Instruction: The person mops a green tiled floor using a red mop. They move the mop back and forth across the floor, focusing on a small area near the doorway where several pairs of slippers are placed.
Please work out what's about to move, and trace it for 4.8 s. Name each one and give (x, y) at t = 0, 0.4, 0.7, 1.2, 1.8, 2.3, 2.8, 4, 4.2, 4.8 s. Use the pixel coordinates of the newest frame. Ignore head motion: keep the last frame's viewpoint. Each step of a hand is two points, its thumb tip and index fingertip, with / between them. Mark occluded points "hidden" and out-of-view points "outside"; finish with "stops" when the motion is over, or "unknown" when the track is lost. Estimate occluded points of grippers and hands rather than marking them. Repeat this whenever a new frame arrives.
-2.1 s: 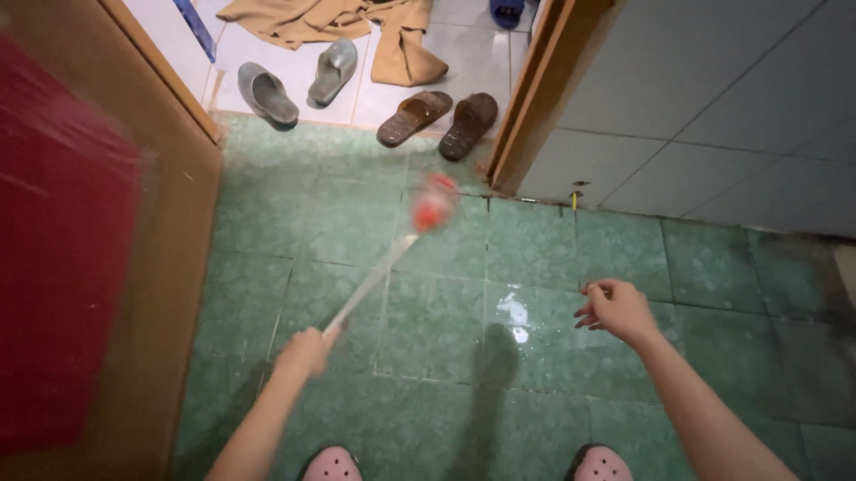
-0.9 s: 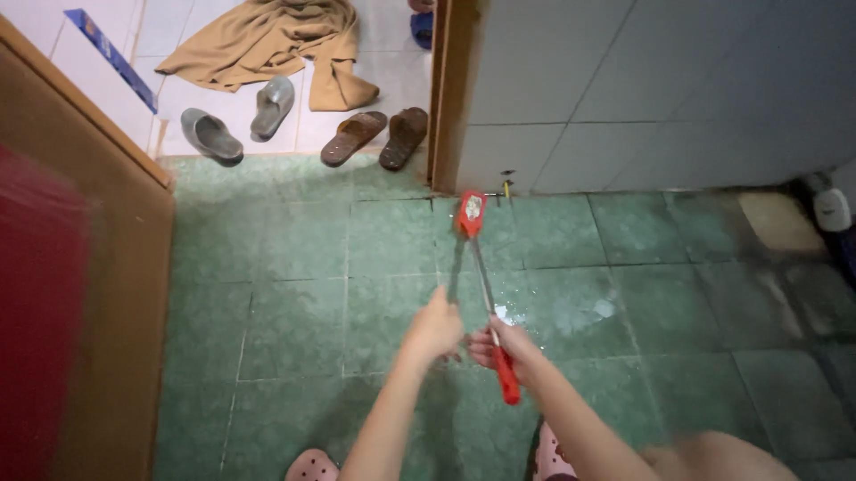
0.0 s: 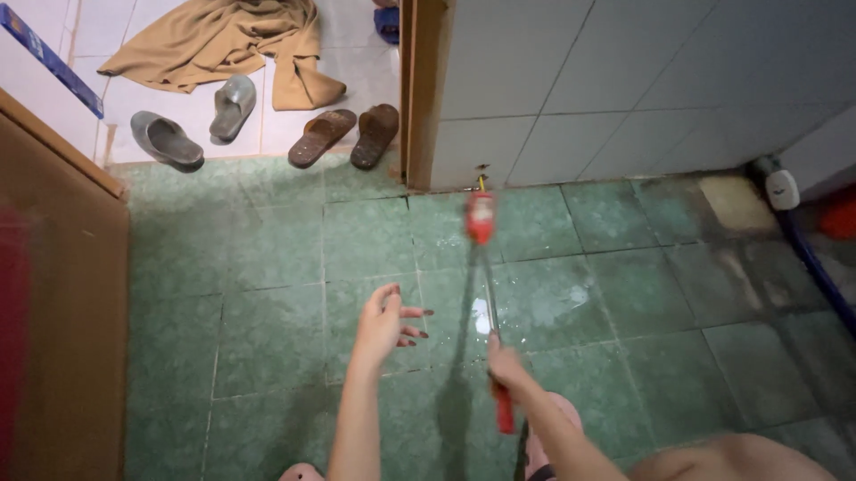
red long-handled scrub mop: (491, 307) (487, 311) (451, 318) (472, 317) (517, 323) (505, 335) (465, 332) (414, 291) (436, 268) (438, 288)
left hand: (393, 297)/(400, 286) (390, 287)/(392, 281) (386, 284)/(396, 284) (385, 286)/(385, 301) (390, 288)/(388, 299) (391, 290)/(392, 300) (383, 295)/(384, 300) (374, 299)/(379, 312) (371, 304)/(377, 312) (384, 296)/(392, 306)
right hand: (493, 333)/(487, 364) (494, 339)/(498, 366) (486, 363)/(491, 386) (496, 350)/(501, 379) (516, 348)/(519, 372) (511, 366)/(521, 394) (497, 366)/(516, 393) (464, 316)/(486, 330) (462, 296)/(472, 312) (466, 312)/(490, 336)

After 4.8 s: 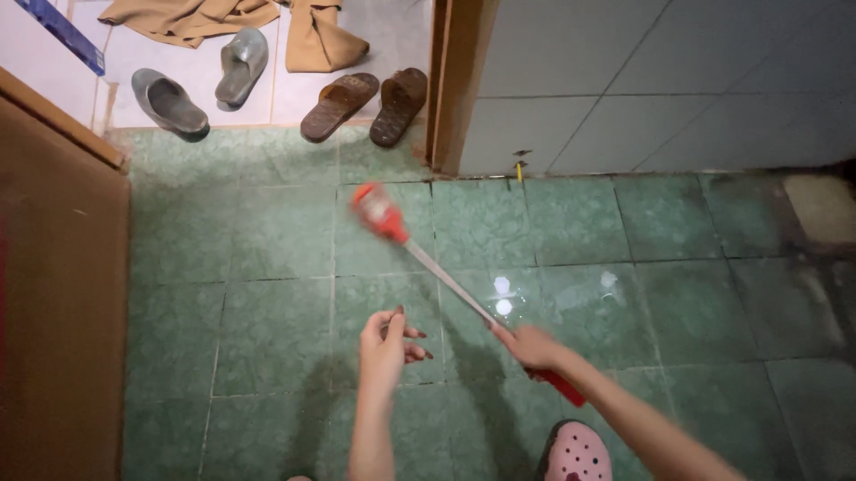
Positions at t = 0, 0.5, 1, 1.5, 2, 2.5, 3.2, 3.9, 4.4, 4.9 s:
red long-handled scrub mop: (461, 294) (472, 318) (516, 311) (551, 290) (563, 307) (538, 338) (644, 352) (635, 371) (652, 373) (709, 392)
left hand: (399, 310)/(407, 321) (407, 321)/(412, 325) (397, 316)/(404, 320) (403, 313)/(407, 316) (408, 304)/(409, 309) (422, 297)/(420, 314) (484, 283)/(488, 313) (655, 269)/(661, 278) (612, 279)/(624, 300) (618, 280)/(629, 300)
right hand: (491, 325)/(515, 355) (534, 349)/(560, 372) (569, 337)/(604, 368) (585, 333)/(610, 371) (584, 343)/(600, 376) (568, 381)/(592, 411) (661, 388)/(655, 425) (662, 421)/(674, 454) (681, 430)/(688, 468) (722, 438)/(709, 470)

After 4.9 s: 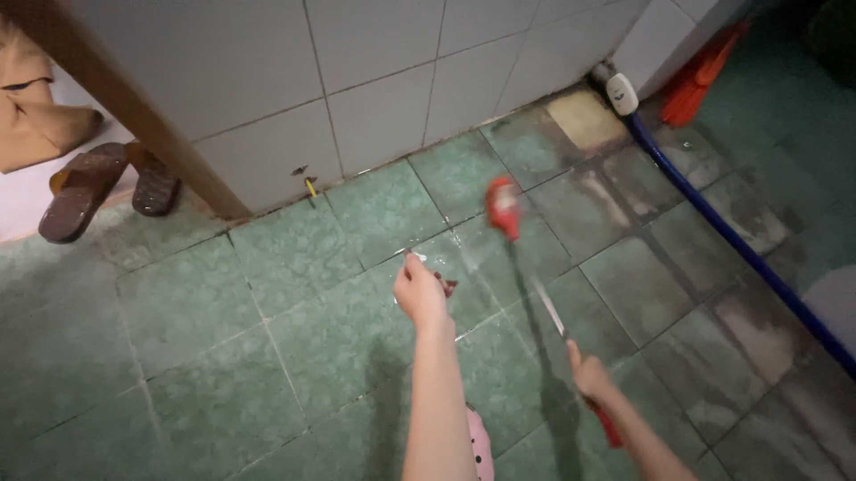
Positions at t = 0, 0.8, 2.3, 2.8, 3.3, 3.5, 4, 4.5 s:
red long-handled scrub mop: (550, 309) (502, 335) (558, 311) (491, 309) (472, 285) (433, 310) (456, 280) (476, 273)
left hand: (410, 257)/(426, 271) (430, 263)/(441, 275) (435, 277)/(449, 285) (441, 275)/(456, 281) (429, 271)/(445, 277) (434, 272)/(451, 280) (454, 310)/(467, 311) (476, 319)/(462, 339)
right hand: (570, 343)/(571, 374) (532, 367)/(561, 399) (561, 342)/(555, 377) (493, 339)/(497, 369) (469, 311)/(471, 333) (497, 348)/(510, 365) (494, 331)/(496, 335) (468, 285)/(465, 309)

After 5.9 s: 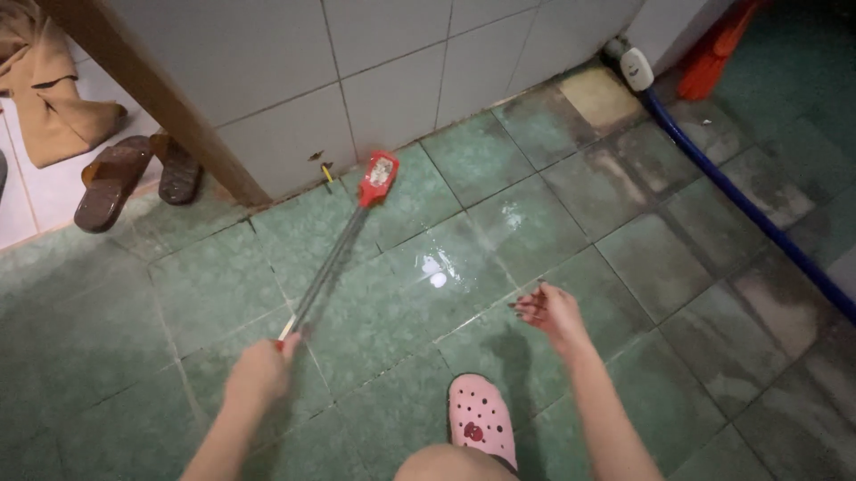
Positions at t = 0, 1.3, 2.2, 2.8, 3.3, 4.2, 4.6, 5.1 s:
red long-handled scrub mop: (325, 271) (373, 263) (401, 264) (438, 289) (458, 281) (453, 260) (490, 280) (473, 269)
left hand: (298, 337)/(288, 374) (353, 326)/(333, 356) (381, 329)/(368, 359) (382, 320)/(349, 344) (406, 309)/(372, 330) (403, 295)/(371, 323) (432, 307)/(408, 326) (417, 294)/(386, 310)
right hand: (541, 285)/(532, 295) (565, 294)/(556, 302) (559, 302)/(552, 310) (565, 306)/(558, 314) (564, 305)/(556, 313) (578, 306)/(569, 314) (584, 305)/(575, 313) (585, 305)/(575, 312)

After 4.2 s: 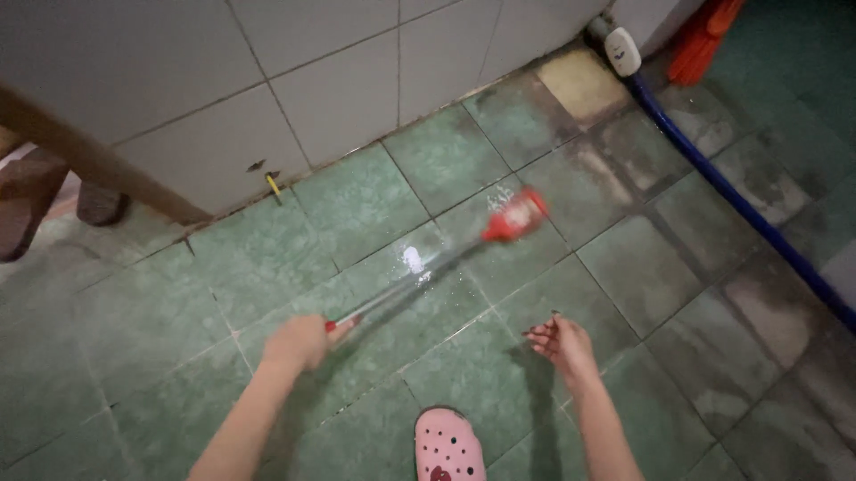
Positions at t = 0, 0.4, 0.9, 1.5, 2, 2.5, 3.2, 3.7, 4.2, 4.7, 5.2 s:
red long-handled scrub mop: (412, 279) (455, 298) (437, 285) (346, 249) (327, 270) (355, 318) (295, 264) (314, 264) (348, 273) (382, 290) (408, 296)
left hand: (353, 325)/(319, 357) (390, 334)/(364, 354) (374, 317)/(340, 337) (311, 317)/(293, 349) (275, 331)/(249, 361) (281, 354)/(242, 380) (250, 332)/(233, 361) (273, 325)/(255, 365) (308, 330)/(294, 365) (324, 325)/(282, 353) (344, 327)/(309, 350)
right hand: (554, 317)/(546, 325) (561, 317)/(551, 325) (561, 316)/(551, 324) (550, 310)/(540, 320) (543, 312)/(536, 321) (537, 311)/(526, 319) (525, 309)/(517, 319) (538, 311)/(525, 320) (529, 314)/(517, 323) (524, 313)/(515, 322) (515, 316)/(508, 324)

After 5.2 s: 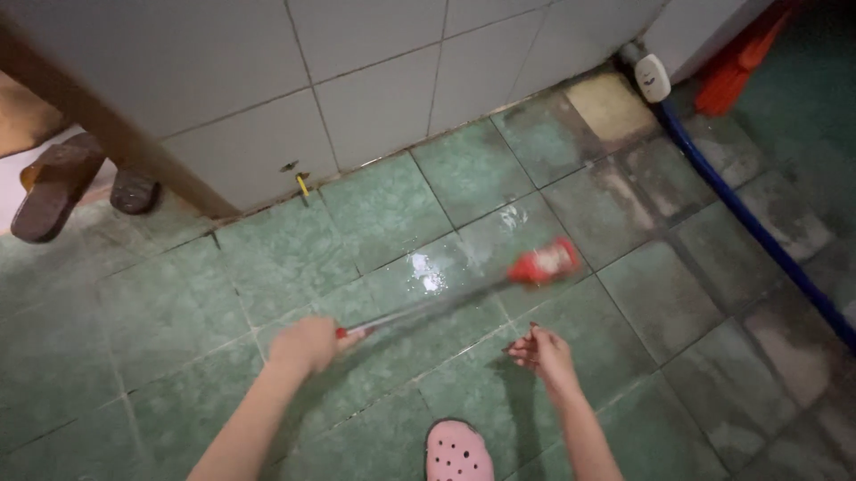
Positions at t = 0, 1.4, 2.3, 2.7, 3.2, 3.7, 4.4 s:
red long-handled scrub mop: (431, 305) (413, 240) (314, 284) (288, 293) (283, 321) (289, 364) (315, 290)
left hand: (367, 331)/(330, 351) (377, 289)/(356, 320) (271, 355)/(234, 391) (243, 361)/(225, 397) (223, 390)/(194, 430) (209, 415)/(165, 449) (285, 357)/(272, 395)
right hand: (534, 331)/(527, 339) (527, 319)/(518, 328) (553, 325)/(540, 339) (550, 325)/(542, 335) (544, 325)/(535, 336) stops

